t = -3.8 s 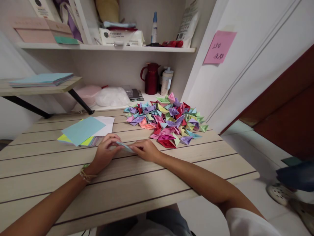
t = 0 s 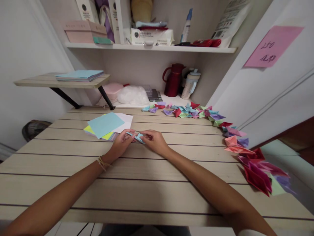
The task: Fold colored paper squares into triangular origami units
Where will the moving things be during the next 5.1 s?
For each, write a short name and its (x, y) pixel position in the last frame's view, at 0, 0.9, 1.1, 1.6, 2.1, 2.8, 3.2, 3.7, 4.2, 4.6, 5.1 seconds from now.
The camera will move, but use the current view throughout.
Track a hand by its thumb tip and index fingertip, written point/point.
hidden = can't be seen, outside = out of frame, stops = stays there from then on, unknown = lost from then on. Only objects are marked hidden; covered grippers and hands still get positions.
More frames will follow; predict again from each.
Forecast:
light blue folded origami piece: (138, 137) (143, 132) (150, 121) (156, 123) (158, 126) (157, 127) (159, 128) (159, 127) (159, 128) (158, 132) (156, 126)
left hand: (135, 137)/(135, 132) (145, 134)/(143, 125) (154, 126)/(150, 117) (159, 128)/(160, 121) (157, 127)/(157, 120) (155, 127)/(152, 124) (157, 129)/(156, 125) (157, 128)/(156, 126) (157, 129)/(155, 128) (158, 131)/(157, 127) (154, 125)/(153, 122)
right hand: (140, 138)/(138, 134) (149, 139)/(144, 127) (155, 133)/(153, 120) (160, 129)/(157, 123) (163, 125)/(158, 122) (161, 135)/(157, 125) (164, 128)/(160, 126) (163, 126)/(161, 125) (161, 127)/(161, 125) (159, 132)/(160, 125) (158, 131)/(158, 126)

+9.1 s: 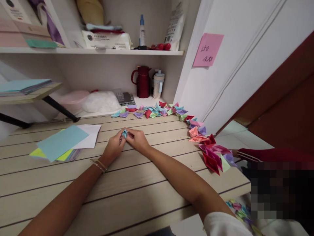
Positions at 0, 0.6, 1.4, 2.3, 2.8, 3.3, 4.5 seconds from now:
left hand: (125, 138)/(126, 130) (123, 135)/(121, 133) (124, 137)/(121, 135) (124, 138)/(124, 134) (124, 138)/(124, 133) (124, 138)/(125, 135) (122, 135)/(124, 133)
right hand: (126, 136)/(123, 128) (127, 134)/(125, 130) (127, 137)/(128, 129) (127, 135)/(125, 131) (126, 136)/(126, 132) (127, 137)/(126, 136) (123, 140)/(125, 138)

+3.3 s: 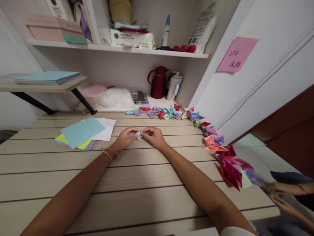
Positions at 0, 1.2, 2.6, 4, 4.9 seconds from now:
light blue folded origami piece: (139, 135) (137, 135) (137, 130) (142, 128) (204, 139)
left hand: (139, 136)/(140, 132) (138, 132)/(139, 130) (138, 132)/(138, 128) (137, 131)/(138, 126) (140, 135)/(140, 130)
right hand: (142, 135)/(141, 133) (139, 137)/(140, 135) (139, 135)/(140, 130) (149, 128)/(147, 128) (204, 142)/(207, 145)

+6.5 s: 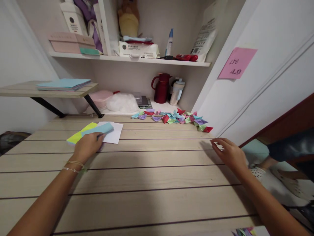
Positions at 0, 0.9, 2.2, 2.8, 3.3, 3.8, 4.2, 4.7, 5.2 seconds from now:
light blue paper square: (98, 130) (149, 145) (149, 147) (148, 147) (147, 147) (147, 147) (147, 147) (148, 148) (148, 150)
left hand: (103, 136)/(102, 136) (138, 149)/(135, 138) (155, 176)/(153, 156) stops

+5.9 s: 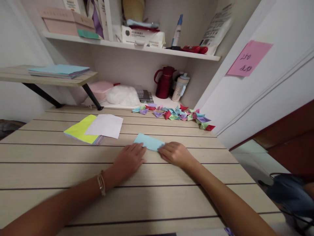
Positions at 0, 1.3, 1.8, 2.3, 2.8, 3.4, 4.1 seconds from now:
left hand: (144, 160)/(145, 151) (142, 148)/(141, 148) (143, 148)/(142, 148) (143, 146)/(139, 141) (139, 142)/(139, 141) (138, 141)/(137, 140) (137, 139)/(136, 140)

